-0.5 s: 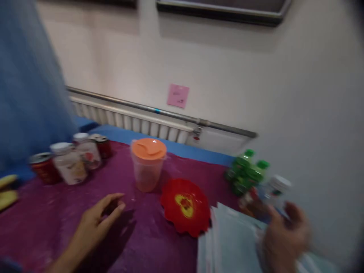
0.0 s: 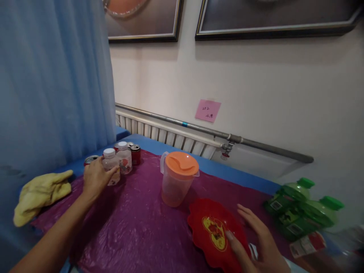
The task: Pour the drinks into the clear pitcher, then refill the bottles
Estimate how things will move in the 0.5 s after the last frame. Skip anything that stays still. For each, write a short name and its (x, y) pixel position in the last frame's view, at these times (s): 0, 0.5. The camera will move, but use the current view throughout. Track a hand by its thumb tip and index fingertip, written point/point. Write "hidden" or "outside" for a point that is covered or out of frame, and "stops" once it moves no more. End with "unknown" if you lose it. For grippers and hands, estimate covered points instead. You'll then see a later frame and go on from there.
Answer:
small bottle with yellow fruit label: (111, 168) (173, 220)
small white bottle cap: (109, 152) (167, 197)
left hand: (119, 162)/(105, 158) (174, 230)/(160, 195)
right hand: (230, 230)/(237, 209) (174, 254)/(180, 196)

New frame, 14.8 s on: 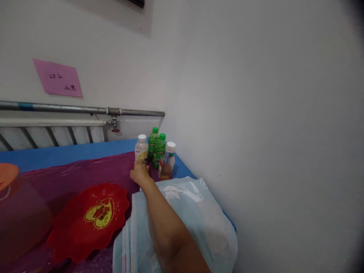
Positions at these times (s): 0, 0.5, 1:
right hand: (129, 170)/(133, 165) (129, 165)/(128, 161) (88, 178)/(84, 168)

